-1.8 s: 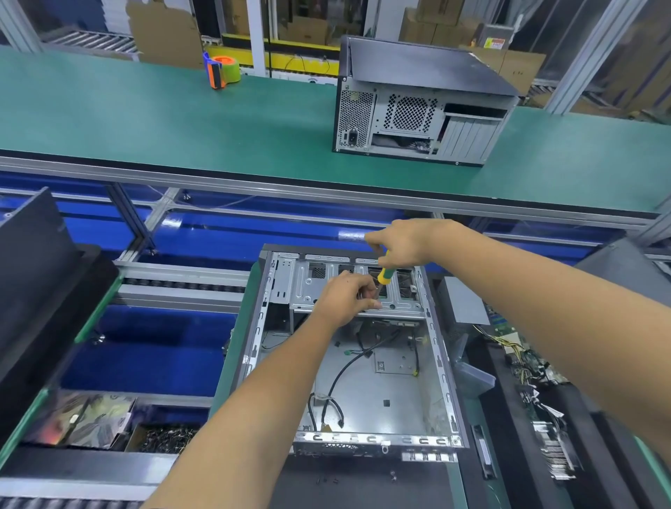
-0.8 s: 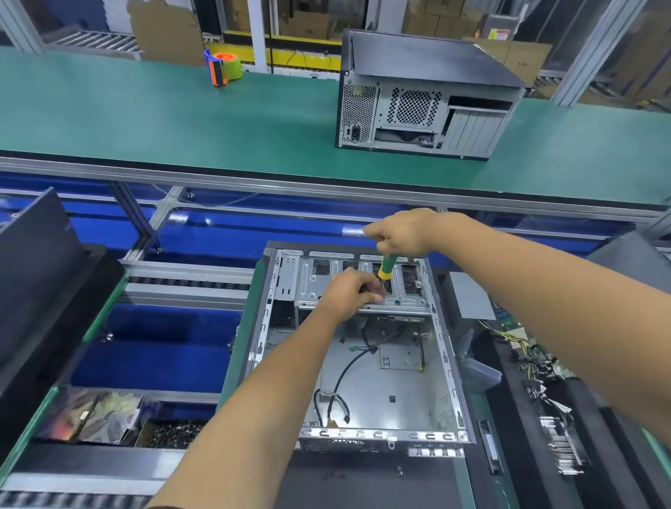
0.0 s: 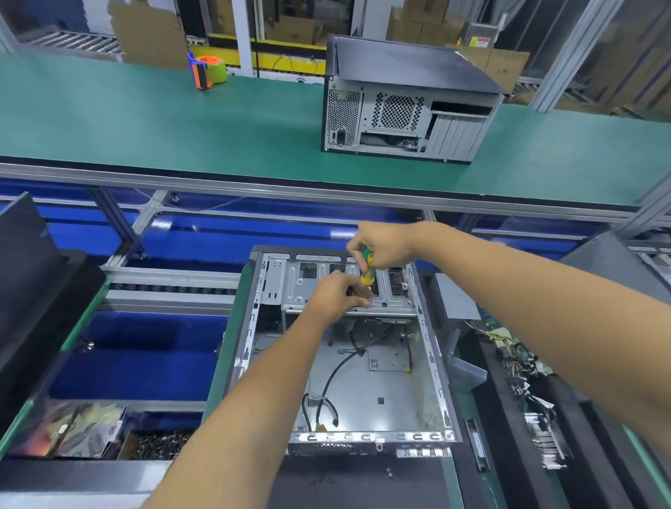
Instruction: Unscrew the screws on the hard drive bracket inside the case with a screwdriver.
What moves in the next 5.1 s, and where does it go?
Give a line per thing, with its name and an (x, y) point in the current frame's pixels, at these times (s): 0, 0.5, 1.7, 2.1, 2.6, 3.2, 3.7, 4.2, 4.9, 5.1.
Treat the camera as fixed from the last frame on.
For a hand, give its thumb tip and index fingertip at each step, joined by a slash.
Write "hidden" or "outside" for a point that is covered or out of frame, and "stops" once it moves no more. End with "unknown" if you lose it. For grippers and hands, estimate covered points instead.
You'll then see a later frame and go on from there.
green and yellow screwdriver: (368, 274) (371, 275) (369, 272) (370, 274) (368, 273) (377, 267) (379, 262) (409, 309) (464, 393) (475, 417)
left hand: (370, 306)/(368, 299) (369, 307)/(367, 301) (370, 308)/(366, 301) (368, 306)/(365, 299) (361, 298)/(365, 297) (363, 297)/(367, 292) (365, 299)/(362, 296) (364, 293)/(362, 293) (415, 477)/(413, 473) (399, 499)/(398, 498)
right hand: (379, 258)/(369, 268) (370, 250)/(370, 253) (379, 255)/(370, 261) (384, 258)/(372, 266) (374, 263)/(362, 263) (382, 249)/(376, 247) (386, 246)/(382, 243) (423, 322)/(427, 328) (463, 416)/(467, 415) (473, 446)/(480, 448)

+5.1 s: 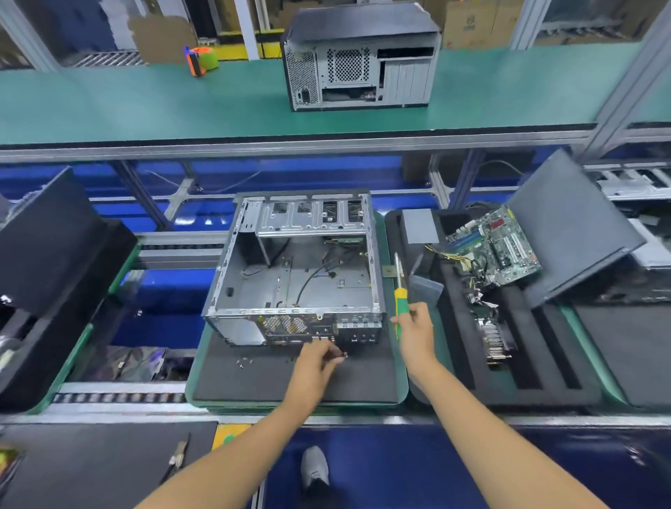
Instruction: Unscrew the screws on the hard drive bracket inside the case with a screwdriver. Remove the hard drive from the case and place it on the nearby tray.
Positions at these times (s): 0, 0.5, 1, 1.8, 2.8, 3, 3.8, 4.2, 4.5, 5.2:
green and yellow screwdriver: (401, 297) (389, 342) stops
silver hard drive: hidden hidden hidden (344, 244) (330, 265) (335, 255) (378, 231) (462, 259) (511, 282) (561, 316)
left hand: (341, 359)/(339, 358) (342, 357)/(341, 351) (349, 333)/(352, 341) (339, 234)/(323, 243) (327, 264)/(325, 262) (315, 231)/(326, 248) (358, 242)/(342, 215) (446, 265)/(433, 246) (527, 315)/(484, 275) (574, 350)/(552, 294)
right hand: (398, 319)/(401, 318) (390, 357)/(394, 353) (381, 333)/(387, 318) (370, 271)/(378, 243) (343, 284)/(334, 254) (342, 265)/(342, 259) (403, 227)/(409, 222) (494, 256)/(494, 253) (538, 273)/(552, 265) (578, 314)/(584, 304)

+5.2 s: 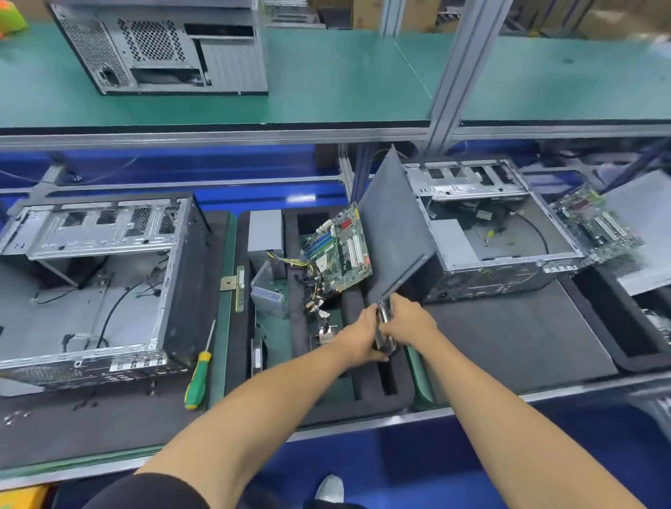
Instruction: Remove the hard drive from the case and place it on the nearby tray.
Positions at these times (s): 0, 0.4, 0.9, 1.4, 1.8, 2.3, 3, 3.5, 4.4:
green and yellow screwdriver: (199, 373) (199, 373) (199, 373) (199, 373) (195, 377) (192, 388) (181, 398) (180, 397) (143, 398)
silver hard drive: (384, 325) (376, 333) stops
left hand: (385, 362)/(375, 304) (375, 355)/(363, 314) (266, 329)/(272, 311) (35, 401)/(11, 378) outside outside outside outside (16, 462)/(7, 486)
right hand: (386, 327)/(391, 317) (388, 328)/(387, 331) (319, 338)/(317, 327) (197, 446)/(176, 412) (171, 419)/(181, 396) (184, 415)/(186, 413) (169, 425)/(169, 425) (174, 420)/(176, 414) (150, 427)/(140, 427)

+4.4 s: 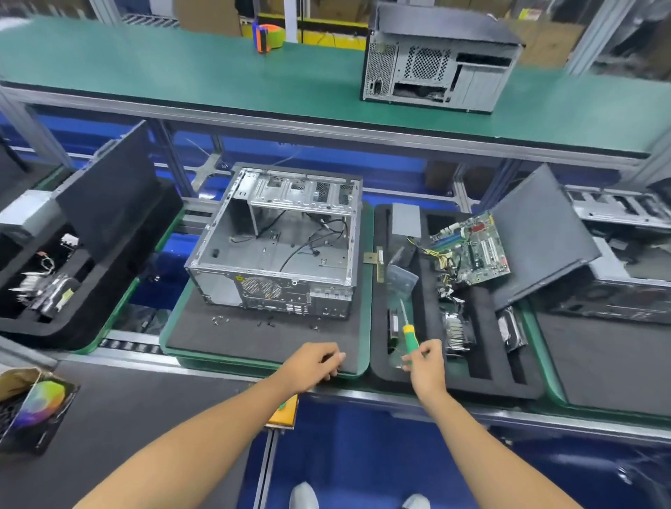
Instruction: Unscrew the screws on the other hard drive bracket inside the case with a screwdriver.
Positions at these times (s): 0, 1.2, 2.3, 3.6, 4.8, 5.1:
green and yellow screwdriver: (410, 335) (528, 292) (600, 249) (602, 264) (608, 211) (605, 191)
open computer case with power supply: (621, 250) (621, 250) (545, 236) (545, 265) (553, 281) (553, 281)
left hand: (341, 354)/(335, 370) (476, 314)/(470, 327) (552, 278)/(539, 265) (572, 310)/(549, 296) (580, 234)/(570, 219) (580, 224)/(576, 220)
right hand: (420, 358)/(420, 354) (550, 315)/(555, 305) (621, 235)/(613, 243) (618, 242)/(616, 253) (631, 186)/(630, 196) (620, 168)/(631, 177)

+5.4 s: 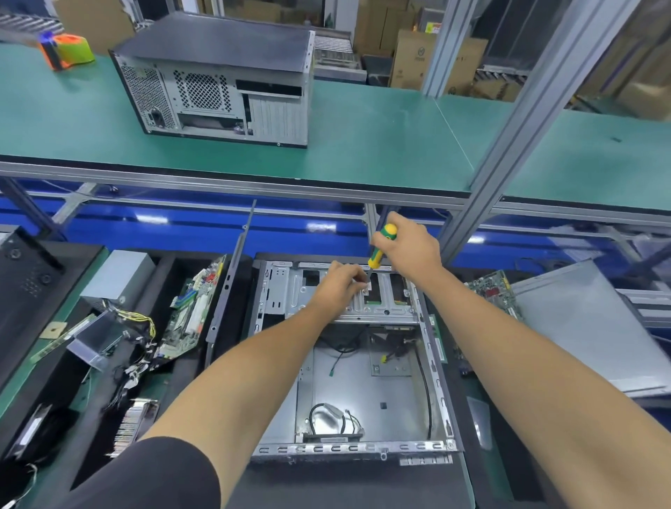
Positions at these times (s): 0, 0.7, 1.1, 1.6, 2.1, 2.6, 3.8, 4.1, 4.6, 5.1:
green and yellow screwdriver: (379, 253) (372, 254) (372, 255) (372, 256) (373, 258) (366, 263) (374, 266) (371, 266) stops
right hand: (375, 235)/(389, 240) (366, 230)/(371, 236) (374, 249)/(374, 244) (371, 258)/(379, 248) (364, 245)/(373, 251) (369, 252)/(365, 248) (377, 256)/(382, 252) (375, 260)/(362, 273) (361, 251)/(361, 251) (374, 261)/(363, 269)

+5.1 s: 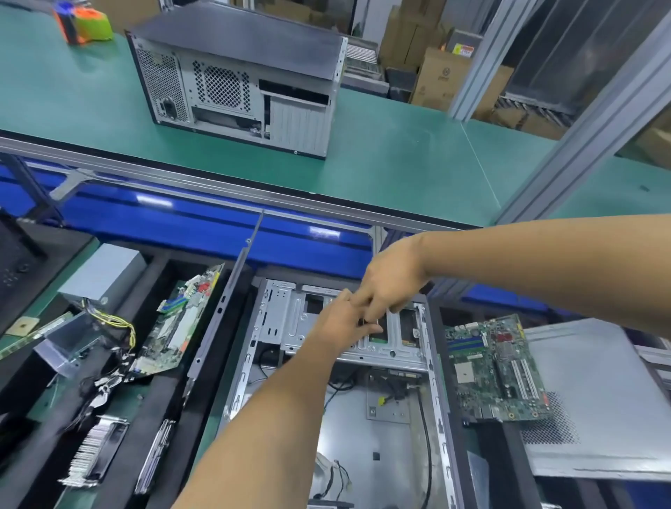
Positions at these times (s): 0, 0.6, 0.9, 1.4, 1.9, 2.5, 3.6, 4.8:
right hand: (388, 300)/(375, 307) (372, 277)/(389, 281) (389, 296)/(369, 308) (379, 292)/(388, 290) (376, 281)/(385, 283) (391, 302)/(380, 300) (389, 310)/(383, 316) (390, 285)/(402, 287)

